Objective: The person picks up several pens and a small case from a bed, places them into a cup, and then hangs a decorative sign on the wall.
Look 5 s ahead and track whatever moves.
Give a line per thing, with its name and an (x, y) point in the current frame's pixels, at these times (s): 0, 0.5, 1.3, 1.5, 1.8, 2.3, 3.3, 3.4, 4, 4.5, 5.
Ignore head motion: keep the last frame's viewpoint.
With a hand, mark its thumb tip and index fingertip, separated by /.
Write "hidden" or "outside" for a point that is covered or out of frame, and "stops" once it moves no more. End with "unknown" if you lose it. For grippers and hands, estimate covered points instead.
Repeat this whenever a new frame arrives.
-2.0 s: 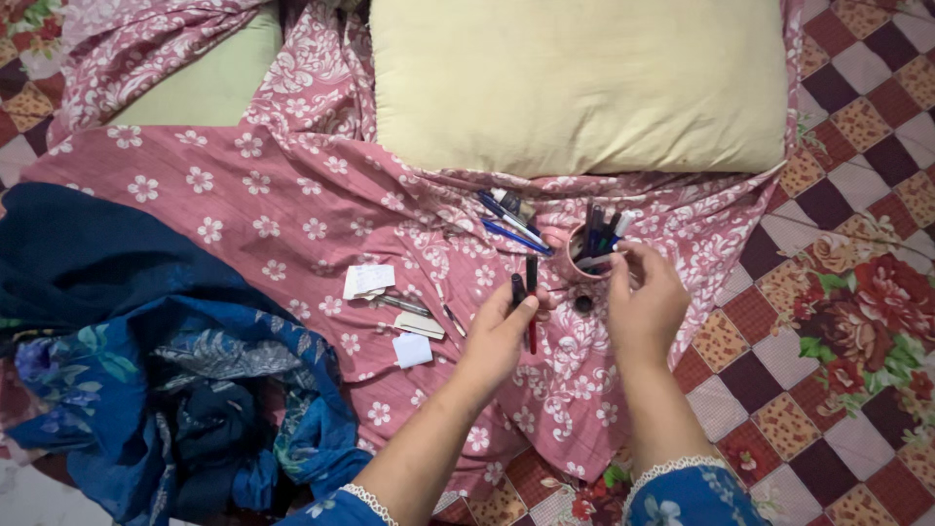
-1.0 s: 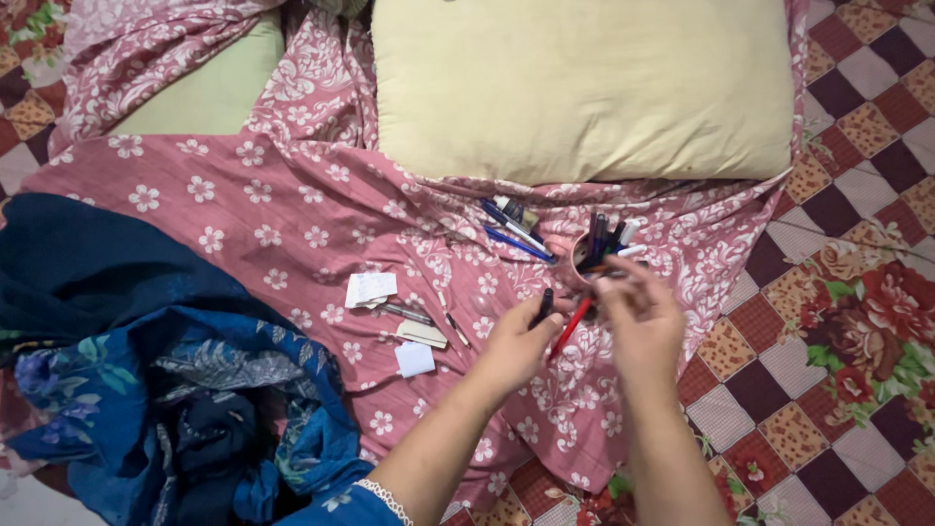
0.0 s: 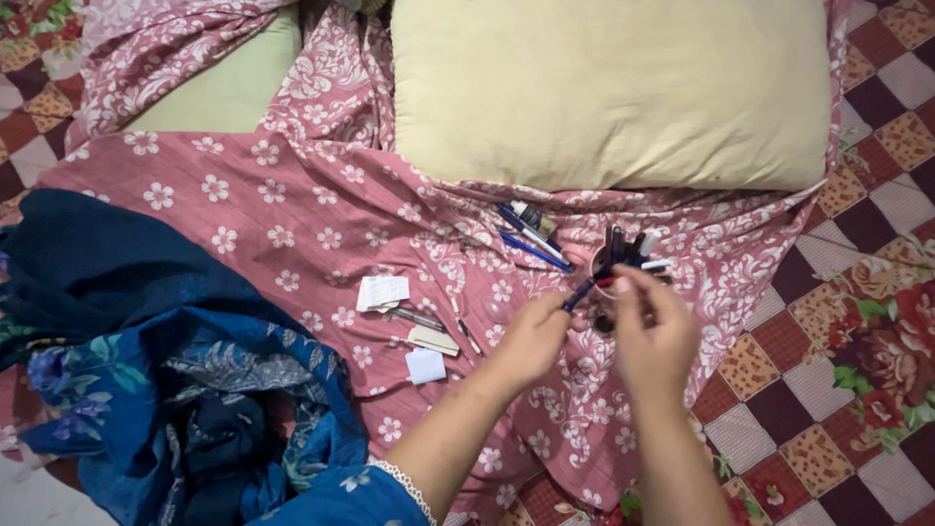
dark-capped pen: (579, 295) (607, 303) (643, 306) (643, 306) (643, 306) hidden hidden hidden hidden hidden hidden
white pen with dark cap: (530, 232) (530, 232) (530, 232) (530, 232) (553, 255) (590, 293) (615, 247) (611, 246) (611, 246) hidden hidden
blue and clear pen: (533, 248) (533, 248) (533, 248) (533, 248) (494, 240) (538, 298) (547, 312) (546, 311) (657, 264) (611, 257) (611, 257)
blue pen: (538, 253) (538, 253) (538, 253) (538, 253) (492, 244) (532, 305) (540, 316) (540, 315) (544, 325) (559, 297) (646, 268)
left hand: (564, 316)/(581, 318) (556, 331)/(576, 316) (530, 294)/(543, 282) (502, 290)/(504, 273) (491, 294)/(491, 279) (539, 292)/(551, 288) (552, 304)/(559, 288) (550, 304)/(555, 289) (557, 309)/(567, 302) (565, 310)/(576, 301) (580, 333)/(586, 325)
right hand: (621, 286)/(618, 272) (642, 283)/(665, 273) (547, 272)/(543, 254) (519, 258)/(521, 226) (516, 263)/(517, 254) (583, 280)/(576, 269) (629, 249)/(629, 229) (634, 250)/(636, 230) (669, 263)/(687, 252) (608, 284)/(629, 258) (663, 258)/(675, 243)

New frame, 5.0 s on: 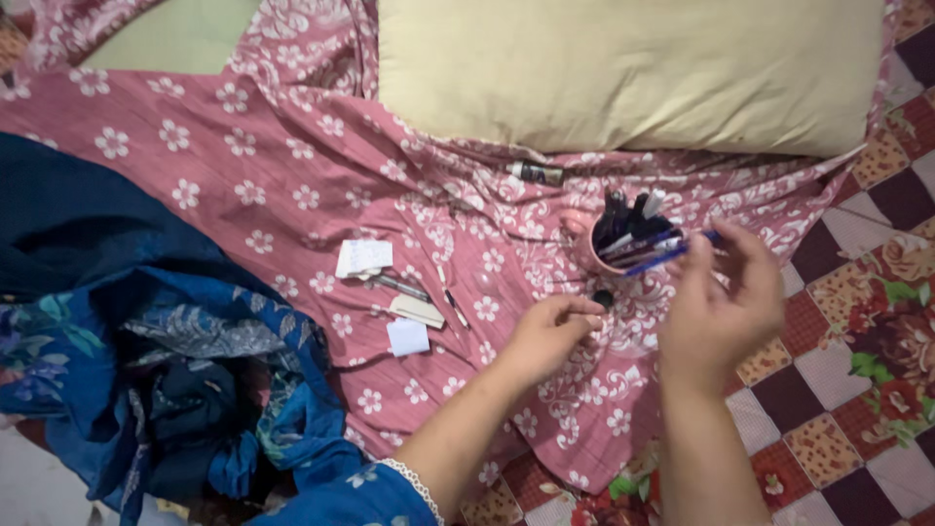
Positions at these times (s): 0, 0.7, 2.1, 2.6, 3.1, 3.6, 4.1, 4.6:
blue pen: (669, 256) (634, 241) (697, 252) stops
gray pen with black cap: (399, 285) (399, 285) (377, 317) (458, 318) (506, 320) (537, 300) stops
thin white-tipped pen: (453, 302) (453, 302) (453, 302) (453, 302) (479, 300) (489, 292) (502, 283) (516, 273)
cream rectangular card: (416, 311) (416, 311) (382, 318) (453, 331) (504, 347) (552, 350) stops
small reddish trinket: hidden hidden hidden hidden hidden hidden (506, 228) (598, 272)
left hand: (594, 322)/(601, 314) (542, 332)/(551, 323) (379, 280)/(354, 265) (398, 300)/(385, 280) (483, 302)/(465, 286) (499, 291)/(492, 295) (498, 279)/(497, 268) (532, 303)/(507, 277)
right hand: (699, 244)/(714, 228) (641, 236)/(650, 206) (419, 332)/(425, 315) (490, 330)/(502, 318) (522, 350)/(531, 337) (564, 309)/(547, 288) (508, 234)/(503, 222) (601, 290)/(606, 249)

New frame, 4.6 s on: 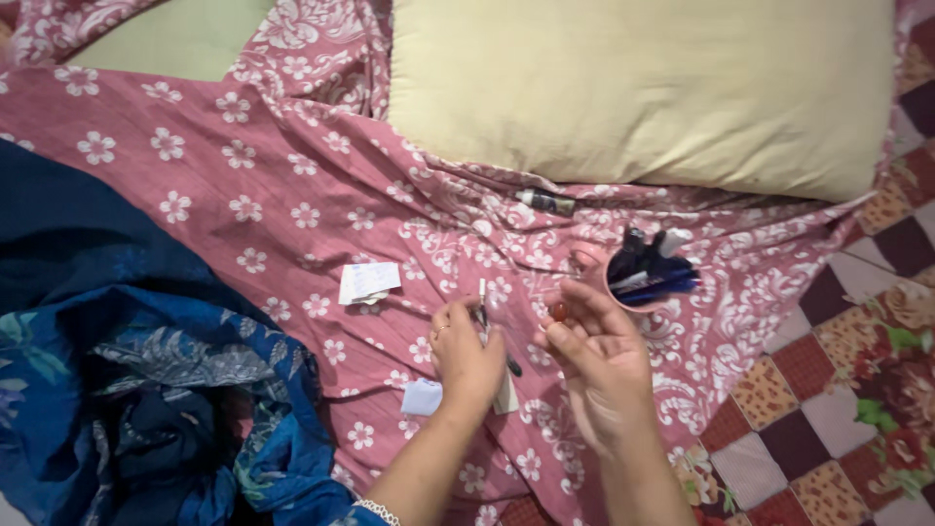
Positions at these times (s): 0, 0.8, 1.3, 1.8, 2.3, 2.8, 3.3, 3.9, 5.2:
gray pen with black cap: (500, 348) (500, 348) (500, 348) (500, 348) (486, 320) (483, 353) (483, 353) (483, 353) (456, 320)
thin white-tipped pen: (482, 300) (487, 312) (507, 311) (501, 310) (478, 294) (478, 295) (477, 297) (466, 304) (442, 305)
small dark bottle with white cap: (546, 202) (546, 202) (546, 202) (546, 202) (546, 202) (546, 202) (583, 242) (652, 318) (678, 251)
small round black cap: (604, 327) (604, 327) (604, 327) (637, 328) hidden hidden hidden hidden hidden
small reddish trinket: (557, 311) (626, 293) hidden hidden hidden hidden hidden hidden hidden
left hand: (496, 331)/(474, 303) (536, 373)/(523, 347) (524, 376)/(506, 341) (518, 387)/(522, 349) (495, 336)/(492, 338) (474, 313)/(468, 309) (481, 324)/(483, 306) (474, 324)/(462, 320) (450, 317)/(451, 313)
right hand: (558, 331)/(567, 288) (627, 297)/(645, 280) (632, 375)/(649, 351) (622, 333)/(657, 324) (557, 341)/(560, 329) (521, 320)/(528, 301) (547, 243)/(548, 228) (631, 324)/(661, 312) (586, 354)/(582, 317)

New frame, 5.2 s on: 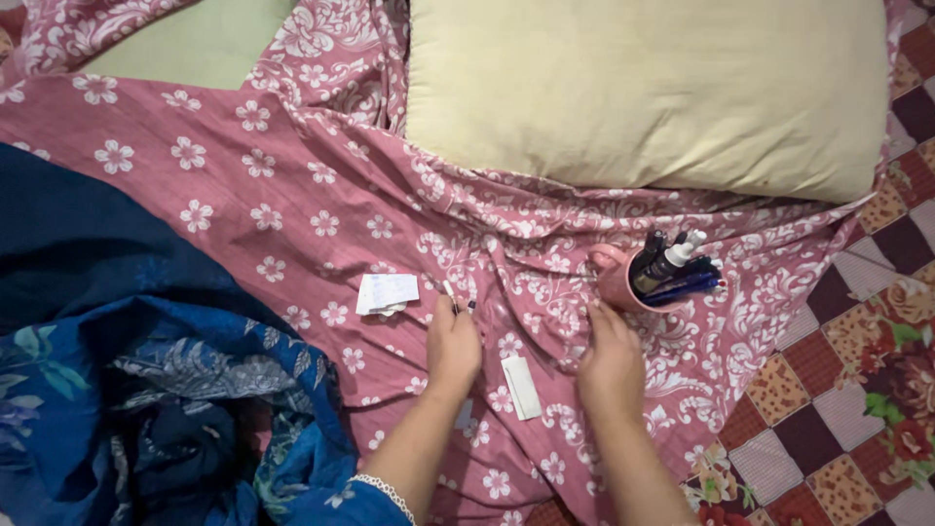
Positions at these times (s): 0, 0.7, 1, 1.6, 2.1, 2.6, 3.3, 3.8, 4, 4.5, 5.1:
gray pen with black cap: (470, 311) (445, 316) (426, 303) (495, 266) (632, 254) (641, 252) (622, 261) (636, 255) (642, 262) (657, 281) (731, 280)
thin white-tipped pen: (451, 298) (442, 294) (426, 284) (496, 243) (624, 232) (633, 228) (623, 240) (623, 226) (620, 223) (614, 230) (607, 233)
white folded paper with writing: (387, 292) (387, 292) (409, 279) (541, 271) (713, 252) (728, 251) (714, 251) (749, 250) (774, 253) stops
cream rectangular card: (522, 387) (528, 373) (487, 420) (755, 303) hidden hidden (743, 304) stops
pale blue paper square: (465, 415) (465, 415) (477, 395) (710, 279) hidden hidden hidden hidden hidden hidden hidden
left hand: (461, 310)/(460, 306) (463, 306)/(460, 315) (441, 293)/(432, 283) (517, 271)/(510, 261) (645, 251)/(641, 245) (660, 253)/(664, 239) (639, 257)/(644, 250) (647, 257)/(654, 226) (629, 251)/(652, 232) (624, 240)/(647, 237) (610, 246)/(630, 234)
right hand: (597, 342)/(593, 306) (518, 390)/(524, 381) (473, 421)/(476, 411) (689, 306)/(700, 301) (669, 284)/(675, 275) (705, 316)/(715, 307) (706, 272)/(716, 245) (691, 277)/(719, 218) (707, 267)/(719, 230) (667, 289)/(694, 270) (716, 279)/(721, 267)

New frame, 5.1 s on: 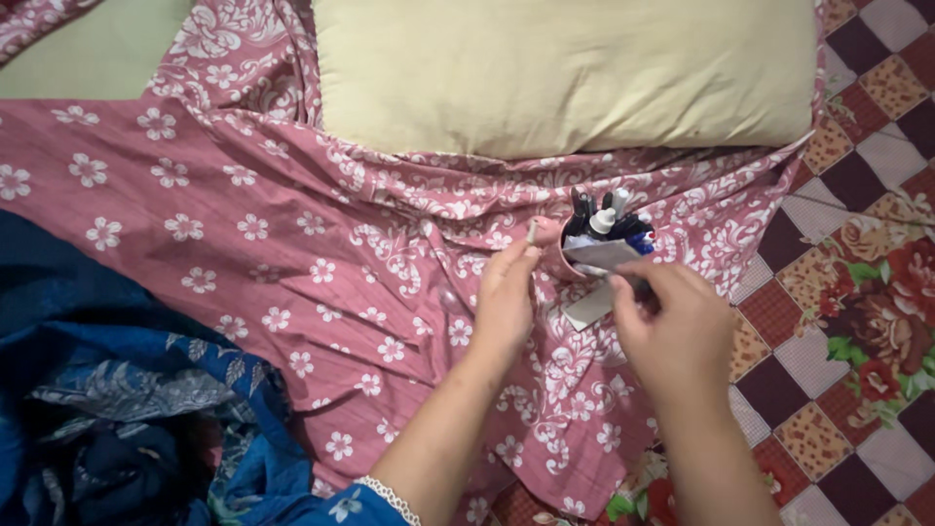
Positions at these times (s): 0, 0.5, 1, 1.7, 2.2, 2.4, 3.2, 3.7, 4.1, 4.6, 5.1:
gray pen with black cap: (625, 281) (591, 255) (588, 264) (588, 264) hidden hidden hidden hidden hidden hidden hidden
thin white-tipped pen: (530, 238) (561, 237) (580, 256) (612, 288) (573, 284) hidden hidden hidden hidden hidden hidden
cream rectangular card: (590, 307) (590, 307) (590, 307) (590, 307) (590, 307) (590, 307) (656, 285) (630, 265) (632, 256) (636, 254) (618, 254)
left hand: (532, 252)/(553, 238) (548, 263)/(555, 242) (552, 277)/(575, 271) (540, 287)/(551, 259) (543, 295)/(553, 265) (535, 292)/(546, 261) (503, 297)/(509, 274) (452, 294)/(445, 271) (480, 300)/(447, 274) (561, 263)/(557, 237) (585, 248)/(593, 215)
right hand: (623, 279)/(628, 267) (582, 254)/(597, 227) (592, 276)/(608, 250) (616, 294)/(613, 278) (574, 293)/(596, 263) (617, 312)/(640, 293) (663, 314)/(660, 287) (629, 288)/(618, 264) (611, 276)/(612, 260) (611, 278)/(606, 258) (610, 286)/(603, 265)

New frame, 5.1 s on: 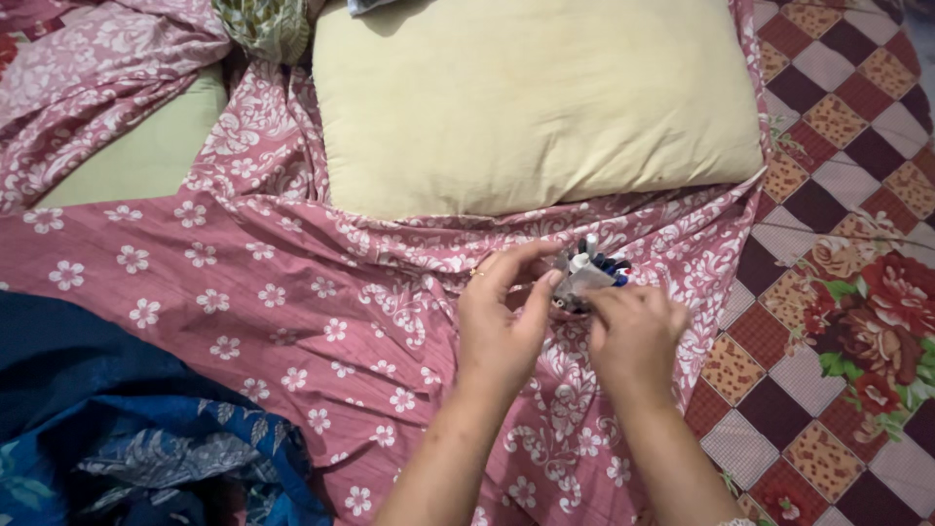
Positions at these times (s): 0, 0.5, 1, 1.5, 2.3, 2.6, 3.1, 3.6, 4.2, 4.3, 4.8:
pink mug: (570, 295) (570, 295) (571, 314) (626, 369) hidden hidden hidden hidden hidden hidden hidden
white folded paper with writing: (577, 285) (577, 285) (567, 304) (627, 364) hidden hidden hidden hidden hidden hidden hidden
cream rectangular card: (589, 282) (590, 294) (582, 298) (616, 343) outside hidden hidden hidden hidden hidden hidden
small dark bottle with white cap: (579, 263) (579, 263) (569, 270) (607, 311) hidden hidden hidden hidden hidden hidden hidden
left hand: (551, 279)/(553, 249) (558, 305)/(576, 284) (542, 330)/(537, 279) (555, 355)/(552, 275) outside unknown
right hand: (594, 314)/(584, 295) (618, 334)/(616, 298) (552, 325)/(595, 282) (567, 365)/(607, 324) outside outside unknown

